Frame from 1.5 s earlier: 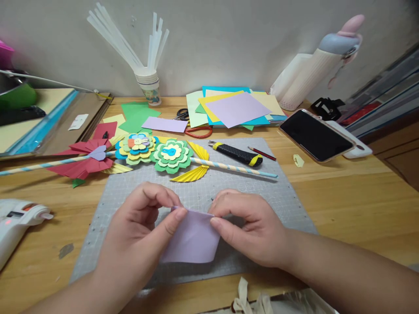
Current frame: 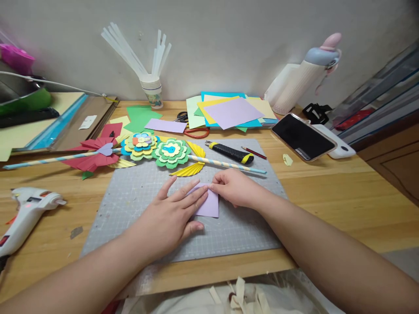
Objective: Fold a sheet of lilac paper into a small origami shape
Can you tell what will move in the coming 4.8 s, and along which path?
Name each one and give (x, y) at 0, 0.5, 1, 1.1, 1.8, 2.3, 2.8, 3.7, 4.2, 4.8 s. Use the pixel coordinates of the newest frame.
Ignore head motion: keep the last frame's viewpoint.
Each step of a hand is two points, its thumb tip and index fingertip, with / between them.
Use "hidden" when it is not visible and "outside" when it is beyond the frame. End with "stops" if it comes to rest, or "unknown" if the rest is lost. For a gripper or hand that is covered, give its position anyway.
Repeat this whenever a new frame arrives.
folded lilac paper square: (206, 201) (203, 200) (203, 230) (203, 237) (198, 218) (200, 214) (197, 221) (208, 238) (208, 221) (197, 186)
left hand: (204, 224)/(213, 197) (192, 247)/(199, 212) (201, 206)/(198, 195) (210, 214)/(201, 216) (197, 201)/(192, 213) (197, 204)/(188, 218) (192, 201)/(180, 215) (200, 212)/(185, 226) (197, 203)/(179, 220) (186, 183)/(172, 202)
right hand: (208, 186)/(217, 193) (210, 187)/(217, 193) (205, 206)/(213, 209) (203, 213)/(213, 217) (200, 206)/(204, 210) (199, 208)/(205, 210) (207, 195)/(216, 203) (199, 216)/(206, 215) (199, 197)/(206, 200) (203, 180)/(209, 187)

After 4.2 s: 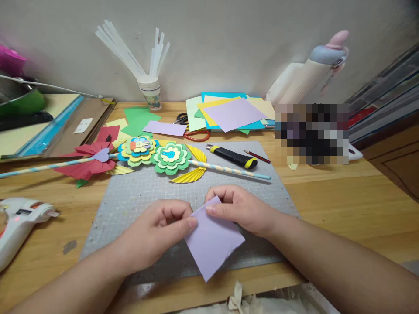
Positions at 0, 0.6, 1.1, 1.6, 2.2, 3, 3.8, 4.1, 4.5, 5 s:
folded lilac paper square: (213, 238) (200, 196) (204, 217) (187, 207) (182, 209) stops
left hand: (200, 218)/(180, 236) (188, 194)/(173, 215) (175, 225)/(185, 225) (167, 221)/(173, 230) (168, 240)/(181, 232) (160, 247)/(179, 233) (162, 250)/(179, 232) (165, 250)/(179, 235) (165, 251)/(180, 233) (164, 251)/(181, 232)
right hand: (203, 211)/(210, 213) (206, 190)/(212, 197) (207, 206)/(212, 218) (202, 241)/(197, 217) (188, 236)/(188, 229) (183, 229)/(183, 232) (185, 222)/(184, 226) (188, 219)/(185, 225) stops

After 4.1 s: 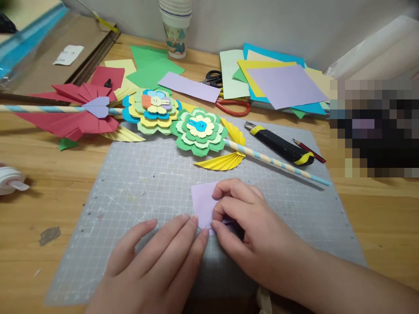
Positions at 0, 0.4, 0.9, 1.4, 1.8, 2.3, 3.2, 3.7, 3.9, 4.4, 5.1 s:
folded lilac paper square: (206, 203) (206, 203) (206, 204) (206, 203) (206, 203) (215, 203) (211, 204) (209, 204) (209, 204) (212, 204) (218, 205)
left hand: (192, 264)/(206, 240) (189, 264)/(209, 238) (188, 264)/(209, 236) (187, 266)/(207, 239) (188, 260)/(209, 235) (193, 262)/(209, 233) (191, 266)/(206, 241) (193, 264)/(205, 242) (188, 267)/(205, 239) (195, 265)/(205, 235) (201, 269)/(208, 232)
right hand: (219, 220)/(217, 229) (219, 218)/(219, 228) (218, 218)/(220, 228) (219, 217)/(219, 228) (219, 217)/(219, 230) (235, 222)/(226, 217) (216, 218)/(217, 226) (218, 219)/(218, 227) (217, 219)/(219, 228) (220, 216)/(225, 226) (234, 272)/(222, 227)

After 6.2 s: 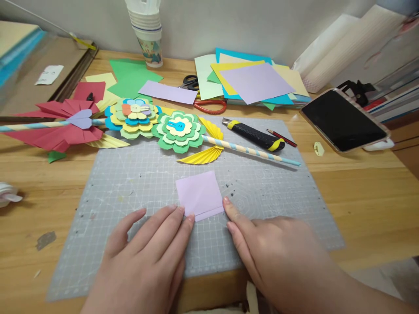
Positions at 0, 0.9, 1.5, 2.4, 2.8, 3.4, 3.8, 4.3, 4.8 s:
folded lilac paper square: (200, 195) (200, 198) (206, 196) (209, 196) (220, 183) (223, 179) (223, 182) (221, 183) (209, 194)
left hand: (184, 242)/(195, 222) (182, 241)/(197, 225) (197, 216)/(194, 210) (200, 196)/(203, 171) (205, 179)/(196, 162) (220, 202)/(211, 153) (220, 209)/(216, 158) (210, 206)/(218, 162) (206, 215)/(216, 218)
right hand: (234, 228)/(225, 202) (230, 222)/(215, 206) (223, 223)/(215, 203) (224, 200)/(214, 172) (239, 184)/(233, 194) (239, 183)/(239, 198) (239, 185)/(241, 202) (239, 190)/(241, 206) (231, 200)/(234, 205)

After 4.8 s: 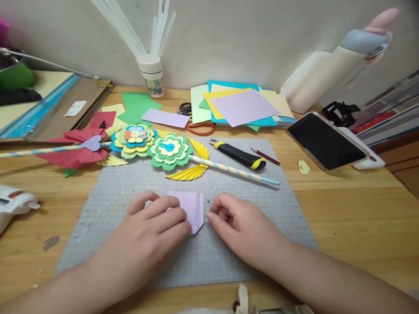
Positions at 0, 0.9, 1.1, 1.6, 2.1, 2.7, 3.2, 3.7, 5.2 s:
left hand: (182, 228)/(192, 232) (188, 228)/(191, 234) (186, 226)/(186, 230) (188, 220)/(183, 225) (185, 220)/(181, 225) (182, 220)/(175, 226) (175, 222)/(163, 222) (172, 222)/(173, 221) (175, 226)/(169, 223)
right hand: (209, 216)/(212, 220) (218, 234)/(195, 231) (221, 236)/(196, 231) (223, 240)/(196, 233) (212, 255)/(194, 234) (207, 261)/(192, 231) (211, 262)/(192, 234) (211, 250)/(192, 235) (212, 251)/(192, 235)

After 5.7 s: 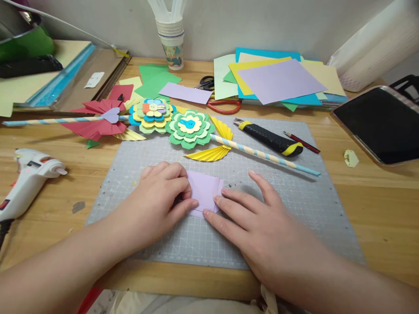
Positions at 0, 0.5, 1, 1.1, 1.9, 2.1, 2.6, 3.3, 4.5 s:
folded lilac paper square: (202, 193) (202, 192) (202, 194) (202, 194) (201, 191) (200, 195) (200, 195) (200, 190) (191, 213)
left hand: (196, 200)/(185, 203) (197, 200)/(186, 194) (197, 200)/(184, 193) (196, 200)/(184, 194) (195, 198)/(183, 193) (195, 201)/(182, 194) (193, 198)/(182, 197) (197, 214)/(198, 211) (193, 212)/(198, 184)
right hand: (231, 237)/(207, 215) (220, 236)/(199, 212) (218, 225)/(191, 211) (218, 225)/(191, 211) (206, 229)/(180, 209) (224, 242)/(198, 214) (242, 239)/(207, 215) (221, 230)/(204, 216) (216, 228)/(227, 254)

